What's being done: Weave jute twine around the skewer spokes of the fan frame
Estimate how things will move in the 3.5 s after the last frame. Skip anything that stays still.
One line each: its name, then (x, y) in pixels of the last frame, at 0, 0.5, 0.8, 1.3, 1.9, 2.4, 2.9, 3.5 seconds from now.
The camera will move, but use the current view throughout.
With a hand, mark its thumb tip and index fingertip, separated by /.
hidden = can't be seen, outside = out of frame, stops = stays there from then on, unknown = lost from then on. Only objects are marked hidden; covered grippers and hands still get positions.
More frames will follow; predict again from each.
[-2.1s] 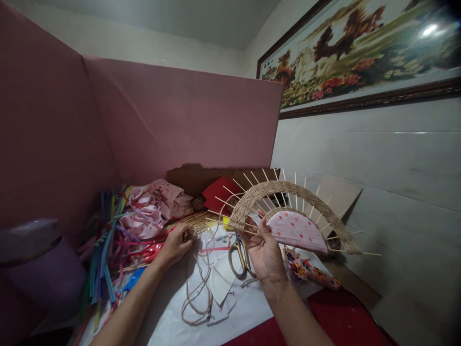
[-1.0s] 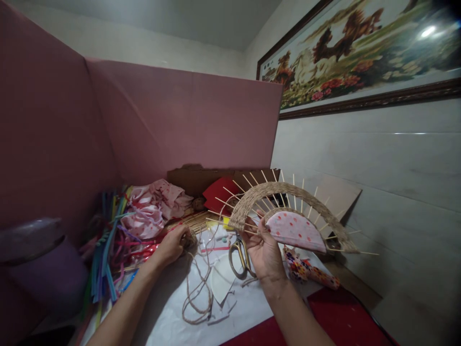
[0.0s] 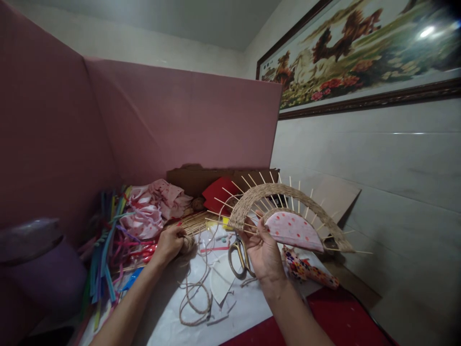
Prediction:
woven fan frame with skewer spokes: (288, 215) (287, 215) (287, 215) (288, 215) (287, 215) (292, 215) (291, 215) (268, 223)
ball of jute twine: (186, 244) (189, 243) (187, 241) (189, 241) (186, 209) stops
loose length of jute twine: (195, 292) (195, 292) (196, 287) (197, 284) (197, 284) (198, 286) (193, 298) (188, 322)
left hand: (180, 239)/(187, 235) (186, 238)/(188, 235) (179, 219)/(183, 220) (193, 245)/(194, 234) (182, 217)/(179, 209) (200, 241)/(209, 246) (194, 271)/(186, 282) (195, 259)/(193, 244)
right hand: (260, 219)/(258, 209) (258, 220)/(257, 210) (258, 220)/(256, 211) (257, 220)/(256, 210) (257, 220)/(258, 212) (261, 219)/(260, 208) (264, 220)/(263, 207) (241, 238)/(239, 224)

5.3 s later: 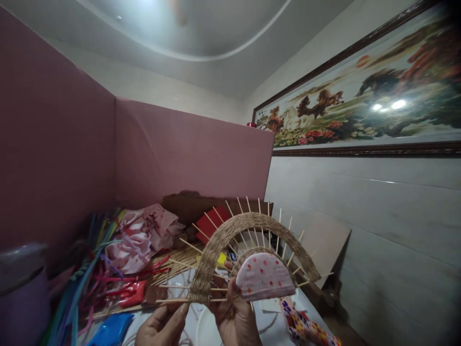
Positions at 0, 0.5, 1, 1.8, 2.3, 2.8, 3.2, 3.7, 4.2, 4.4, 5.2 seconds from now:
woven fan frame with skewer spokes: (258, 255) (258, 256) (254, 261) (260, 257) (264, 256) (259, 256) (255, 255) (251, 259) (252, 256) (253, 256) (243, 261)
loose length of jute twine: hidden hidden outside outside outside outside (173, 340) outside outside outside outside
right hand: (229, 281)/(229, 262) (230, 279)/(226, 264) (227, 284)/(225, 262) (225, 281)/(221, 264) (224, 281)/(223, 263) (225, 283)/(223, 271) (229, 281)/(226, 270) (226, 284)/(222, 263) (224, 282)/(221, 264) (224, 284)/(221, 264) (217, 295)/(215, 282)

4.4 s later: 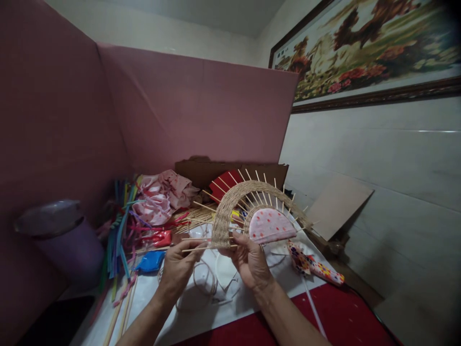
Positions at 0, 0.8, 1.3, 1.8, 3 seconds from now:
woven fan frame with skewer spokes: (262, 210) (252, 215) (248, 216) (244, 212) (242, 221)
loose length of jute twine: (202, 277) (200, 276) (192, 275) (185, 273) (202, 285)
left hand: (207, 245)/(206, 244) (198, 244)/(198, 245) (185, 243)/(185, 241) (184, 241)/(185, 241) (200, 244)/(201, 243)
right hand: (234, 232)/(231, 217) (229, 240)/(226, 231) (225, 242)/(221, 238) (230, 243)/(224, 242) (225, 247)/(218, 240)

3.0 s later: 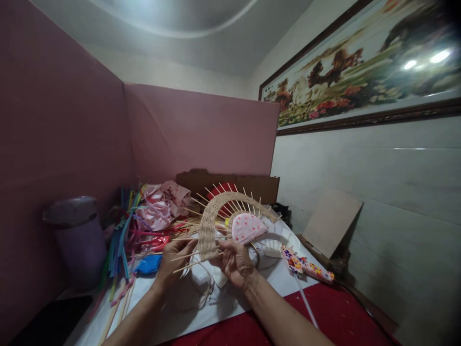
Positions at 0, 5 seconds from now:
woven fan frame with skewer spokes: (236, 218) (198, 285)
left hand: (198, 241)/(199, 242) (197, 225)/(198, 223)

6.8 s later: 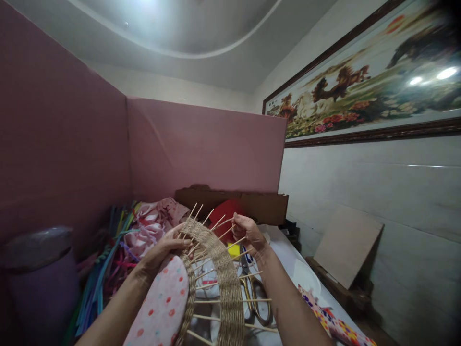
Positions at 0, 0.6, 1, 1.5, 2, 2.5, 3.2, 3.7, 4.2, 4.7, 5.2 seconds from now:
woven fan frame with skewer spokes: (198, 293) (191, 289) (191, 290) (188, 288) (182, 287) (182, 288) (182, 286) stops
loose length of jute twine: (225, 223) (224, 237) (225, 239) (221, 241) (218, 230) (218, 236) (217, 245) (217, 243) (218, 246) (217, 238) (217, 236)
left hand: (193, 244)/(200, 224) (184, 237)/(191, 214) (183, 236)/(190, 214) (178, 236)/(184, 215) (173, 236)/(178, 215) (173, 236)/(177, 217) (170, 235)/(174, 217) (170, 234)/(174, 216) (165, 236)/(167, 221) (164, 234)/(166, 218) (164, 233)/(165, 217)
right hand: (235, 214)/(236, 224) (221, 238)/(228, 241) (218, 245)/(225, 246) (223, 242)/(225, 245) (231, 226)/(228, 236) (228, 235)/(239, 240) (220, 245)/(221, 245) (216, 248)/(218, 247) (224, 251)/(219, 247) (229, 236)/(222, 242) (227, 235)/(225, 239)

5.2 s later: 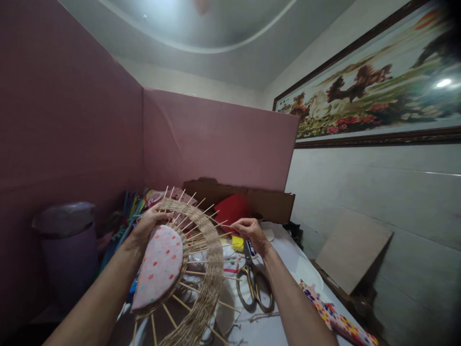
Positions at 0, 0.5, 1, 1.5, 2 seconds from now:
left hand: (175, 217)/(176, 203) (171, 214)/(172, 200) (167, 212)/(168, 199) (165, 212)/(166, 201) (163, 209)/(160, 197)
right hand: (234, 225)/(232, 229) (227, 229)/(224, 228) (240, 209)/(228, 231) (251, 205)/(221, 225) (238, 209)/(224, 228)

